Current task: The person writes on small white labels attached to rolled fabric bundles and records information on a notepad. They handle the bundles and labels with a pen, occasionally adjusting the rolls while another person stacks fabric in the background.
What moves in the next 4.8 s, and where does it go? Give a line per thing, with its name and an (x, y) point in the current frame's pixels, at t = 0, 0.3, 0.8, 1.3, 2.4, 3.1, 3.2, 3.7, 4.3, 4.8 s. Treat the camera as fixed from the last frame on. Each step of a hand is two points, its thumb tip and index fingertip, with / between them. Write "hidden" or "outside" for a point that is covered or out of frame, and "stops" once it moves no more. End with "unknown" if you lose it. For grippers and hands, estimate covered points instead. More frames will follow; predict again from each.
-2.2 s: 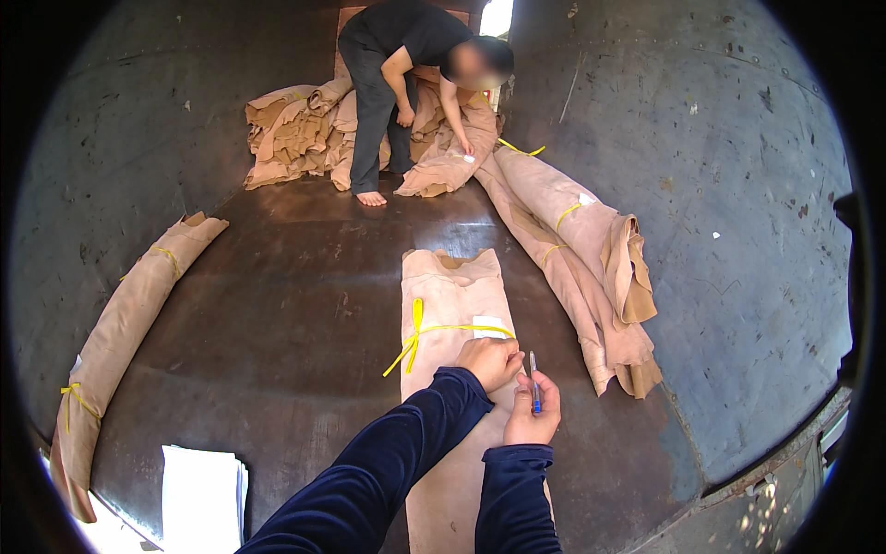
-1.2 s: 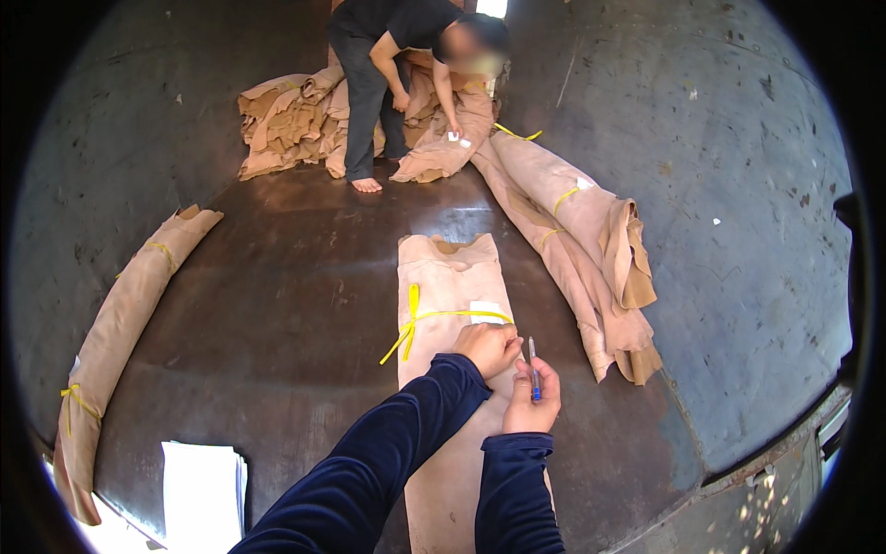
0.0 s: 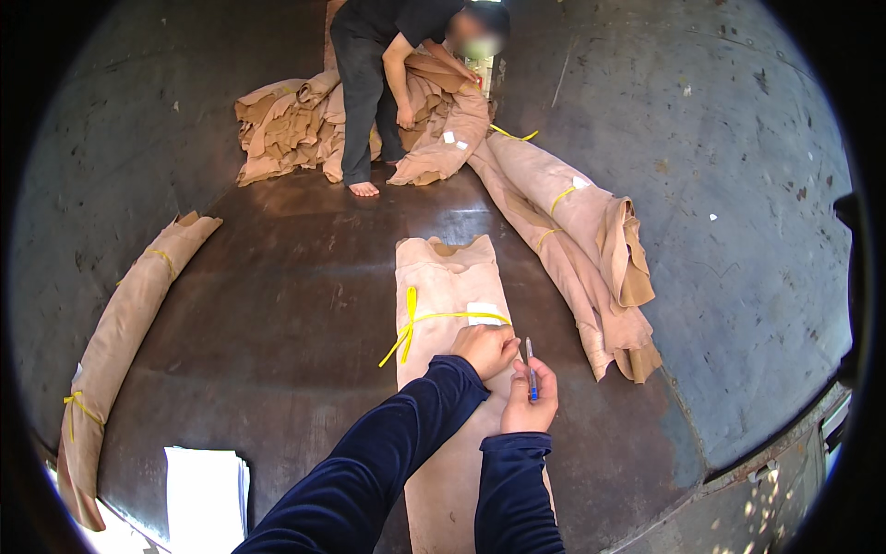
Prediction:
blue and clear ballpoint pen: (530, 371) (530, 371) (530, 371) (531, 371) hidden (533, 371) (533, 372) (552, 377) (541, 368) (536, 369)
left hand: (516, 342)/(504, 347) (516, 342)/(504, 347) (516, 342)/(504, 347) (516, 343)/(505, 347) (516, 343)/(506, 346) (518, 341)/(508, 345) (519, 342)/(509, 345) (518, 319)/(529, 339) outside (448, 271)/(417, 249)

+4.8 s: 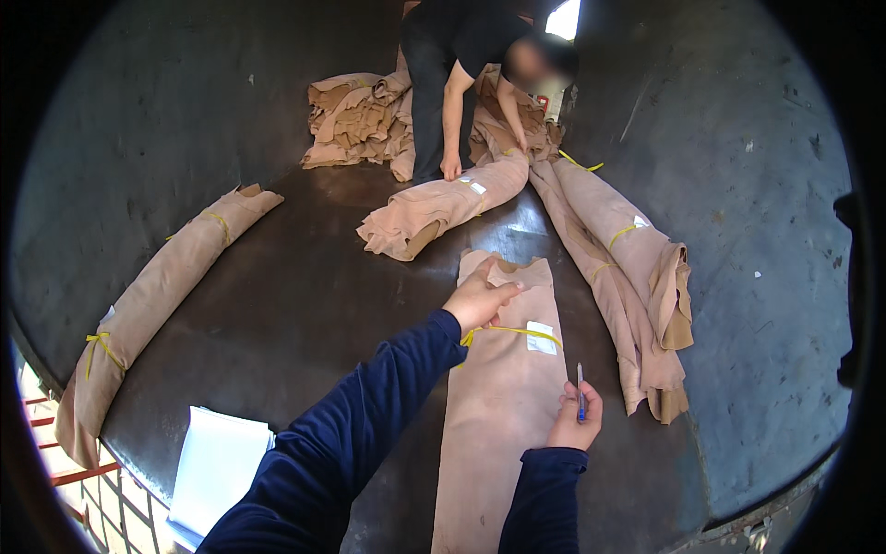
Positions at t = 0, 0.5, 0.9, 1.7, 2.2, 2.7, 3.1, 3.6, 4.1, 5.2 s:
blue and clear ballpoint pen: (580, 393) (580, 393) (581, 395) (581, 396) (581, 396) (579, 397) (581, 399) (583, 391) (474, 368) (450, 393)
small white handwritten label: (465, 180) (465, 180) (465, 180) (465, 180) (465, 180) (465, 180) (429, 208) (414, 302) (339, 465) (413, 465)
left hand: (521, 287)/(490, 262) (500, 266)/(465, 239) (509, 238)/(480, 215) (505, 258)/(476, 240) (499, 251)/(460, 222) (480, 249)/(456, 212) (454, 224)/(437, 214) (399, 318)/(391, 249) (351, 412)/(355, 415) (370, 404)/(375, 401)
right hand: (570, 398)/(579, 387) (571, 397)/(579, 386) (572, 399)/(581, 387) (571, 400)/(580, 388) (571, 400)/(580, 388) (570, 401)/(579, 390) (571, 404)/(579, 392) (574, 396)/(582, 384) (482, 391)/(474, 365) (456, 389)/(438, 388)

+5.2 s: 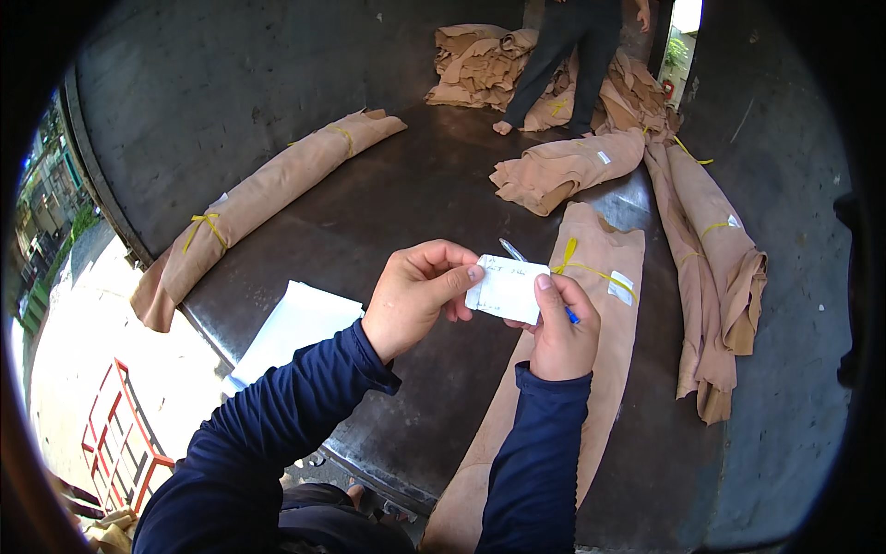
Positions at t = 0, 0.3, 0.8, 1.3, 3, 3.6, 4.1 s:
blue and clear ballpoint pen: (540, 281) (535, 281) (530, 281) (529, 281) (570, 264) (409, 372) (401, 414)
small white handwritten label: (508, 289) (499, 288) (489, 293) (490, 295) (227, 296) (170, 247) (212, 200)
left hand: (476, 268)/(480, 270) (467, 267)/(473, 271) (457, 270)/(466, 276) (456, 271)/(464, 279) (228, 300)/(231, 303) (171, 257)/(174, 261) (218, 204)/(218, 207)
right hand: (546, 276)/(531, 278) (540, 277)/(526, 278) (535, 276)/(520, 282) (536, 276)/(520, 286) (603, 283)/(586, 280) (402, 374)/(403, 377) (376, 416)/(395, 414)

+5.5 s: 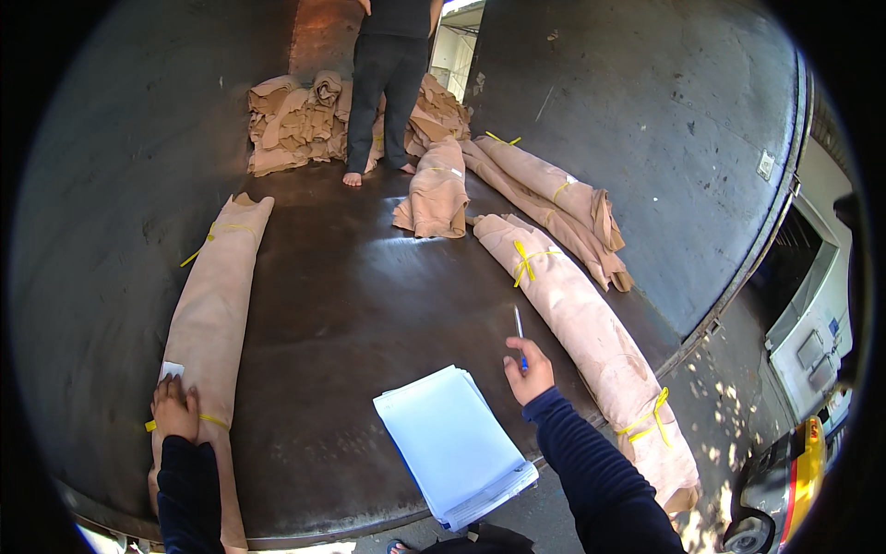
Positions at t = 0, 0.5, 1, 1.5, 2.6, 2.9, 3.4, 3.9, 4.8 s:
blue and clear ballpoint pen: (521, 339) (484, 263) (473, 267) (467, 276) (574, 184) (570, 207) (566, 220) stops
left hand: (189, 394)/(170, 375) (184, 390)/(167, 376) (187, 393)/(169, 376) (187, 392)/(168, 376) (343, 472)/(323, 471) (324, 511)/(291, 499) (297, 533)/(286, 524) (305, 542)/(291, 533) (328, 544)/(311, 537)
right hand: (511, 358)/(513, 342) (470, 282)/(473, 263) (458, 285)/(463, 267) (453, 293)/(458, 275) (577, 180)/(570, 181) (572, 206)/(567, 201) (567, 219)/(563, 213) stops

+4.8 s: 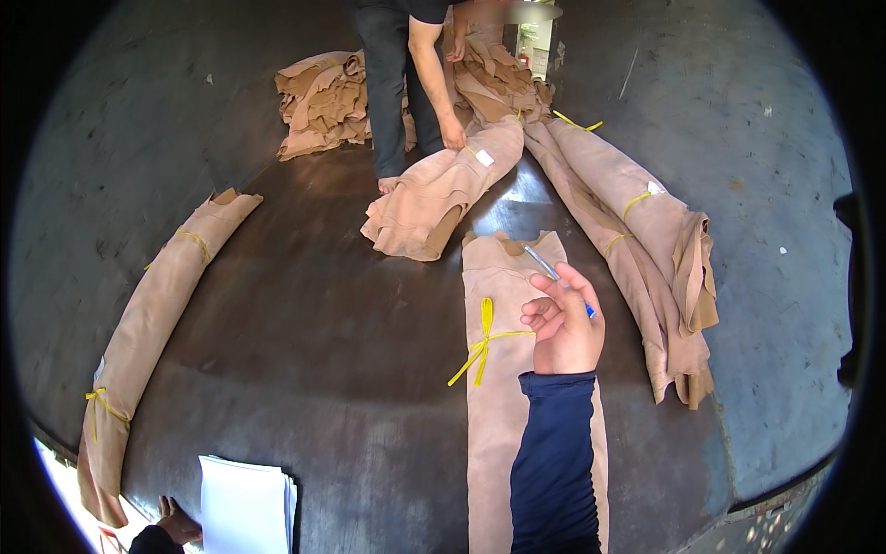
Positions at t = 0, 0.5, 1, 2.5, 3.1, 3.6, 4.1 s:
blue and clear ballpoint pen: (559, 281) (558, 280) (559, 278) (367, 398) (174, 376) (150, 467) (252, 362)
tan rolled bundle with yellow ties: (450, 181) (450, 181) (450, 181) (403, 280) (276, 304) (231, 358) (241, 334)
left hand: (195, 530)/(190, 518) (206, 537)/(188, 520) (207, 541)/(199, 525) (202, 472)/(193, 441) (207, 473)/(203, 442) (167, 499)/(172, 497) (87, 421)/(111, 402)
right hand: (565, 282)/(559, 266) (565, 281)/(558, 264) (569, 279)/(562, 264) (343, 396)/(354, 413) (162, 382)/(177, 400) (141, 471)/(165, 482) (252, 370)/(268, 346)

